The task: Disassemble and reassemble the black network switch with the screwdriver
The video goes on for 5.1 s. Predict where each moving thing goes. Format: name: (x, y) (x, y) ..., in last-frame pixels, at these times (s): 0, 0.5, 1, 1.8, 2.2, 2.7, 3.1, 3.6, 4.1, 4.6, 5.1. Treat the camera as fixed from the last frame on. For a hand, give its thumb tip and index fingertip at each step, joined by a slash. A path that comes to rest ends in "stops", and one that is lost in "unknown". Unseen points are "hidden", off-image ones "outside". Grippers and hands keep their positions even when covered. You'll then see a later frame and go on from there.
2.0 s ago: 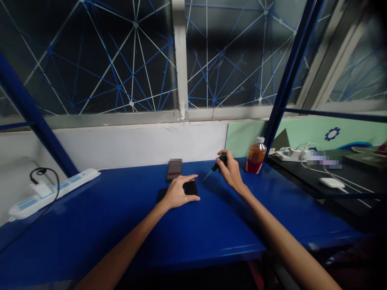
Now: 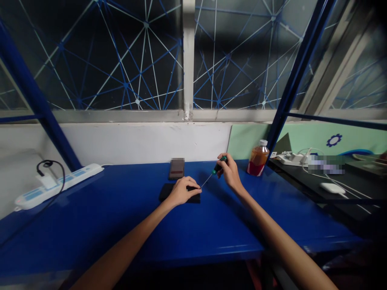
black network switch: (180, 193) (180, 194) (180, 193) (181, 193) (180, 192) (185, 184) (183, 179) stops
left hand: (202, 191)/(201, 190) (202, 191)/(200, 191) (201, 190)/(200, 191) (201, 189)/(202, 188) (201, 204)/(204, 181) (198, 190)/(197, 175) (196, 184)/(187, 181) (195, 183)/(185, 186) stops
right hand: (219, 162)/(219, 159) (219, 162)/(219, 159) (220, 162)/(219, 158) (216, 164)/(218, 157) (219, 164)/(220, 157) (221, 160)/(224, 155) (222, 159)/(226, 154) (225, 160)/(225, 154) (226, 158)/(225, 153) (225, 158)/(225, 155) (223, 158)/(225, 158)

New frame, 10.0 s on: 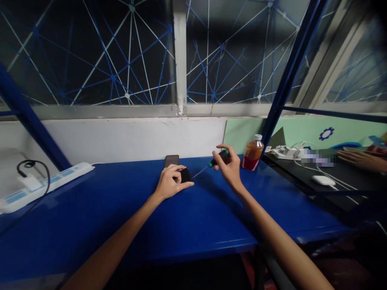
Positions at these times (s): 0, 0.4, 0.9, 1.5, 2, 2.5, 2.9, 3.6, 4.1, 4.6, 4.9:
black network switch: (177, 180) (177, 179) (177, 179) (176, 179) (176, 177) (176, 180) (173, 189) (175, 190) (175, 192) stops
left hand: (192, 183)/(178, 187) (191, 183)/(178, 187) (191, 182)/(178, 187) (191, 182)/(178, 186) (190, 180)/(178, 185) (191, 184)/(177, 186) (194, 197)/(187, 191) (191, 204)/(200, 195) (194, 184)/(191, 180) (189, 182)/(179, 186) (191, 186)/(182, 183)
right hand: (215, 154)/(218, 149) (214, 153)/(217, 150) (216, 153)/(218, 148) (211, 157)/(217, 147) (212, 160)/(218, 149) (210, 160)/(214, 149) (214, 161)/(215, 153) (210, 164)/(211, 156) stops

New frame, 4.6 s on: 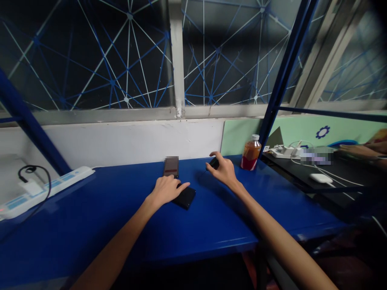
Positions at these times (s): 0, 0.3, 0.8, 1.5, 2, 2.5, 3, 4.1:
black network switch: (178, 194) (178, 194) (177, 194) (183, 206) (183, 206) (178, 201) (176, 197) (179, 196)
left hand: (189, 183)/(180, 188) (191, 187)/(182, 184) (191, 203)/(185, 183) (200, 198)/(197, 189) (201, 197)/(190, 181) (190, 197)/(195, 186) (193, 190)/(184, 174) (194, 184)/(194, 176)

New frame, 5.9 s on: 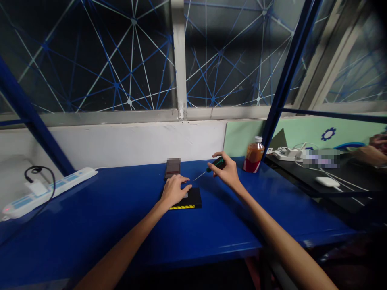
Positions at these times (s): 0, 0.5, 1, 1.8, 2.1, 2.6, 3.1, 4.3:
green and black screwdriver: (210, 168) (210, 169) (209, 169) (210, 169) (209, 169) (209, 170) (212, 166) (217, 163)
left hand: (191, 185)/(191, 181) (192, 184)/(192, 185) (194, 186)/(193, 186) (193, 184)/(194, 184) (193, 184)/(192, 185) (193, 183)/(193, 185) (194, 181)/(194, 181) (200, 206)/(201, 181)
right hand: (210, 164)/(213, 159) (208, 164)/(211, 159) (208, 165)/(211, 159) (209, 164)/(212, 159) (209, 165)/(212, 159) (209, 165)/(211, 159) (211, 161)/(215, 157) (216, 157)/(221, 154)

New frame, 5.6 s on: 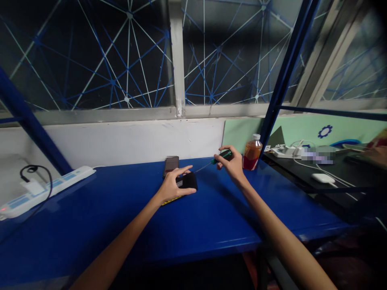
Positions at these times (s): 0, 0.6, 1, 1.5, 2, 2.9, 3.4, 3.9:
black network switch: (179, 188) (179, 188) (179, 187) (176, 181) (175, 185) (173, 182) (173, 182) (175, 185)
green and black screwdriver: (216, 160) (215, 160) (214, 162) (211, 164) (208, 163) (209, 163) stops
right hand: (216, 154)/(220, 150) (219, 154)/(220, 149) (214, 155)/(218, 157) (216, 156)/(217, 159) (210, 155)/(213, 156) (213, 156)/(214, 156) (212, 157)/(214, 155) (212, 158)/(216, 161)

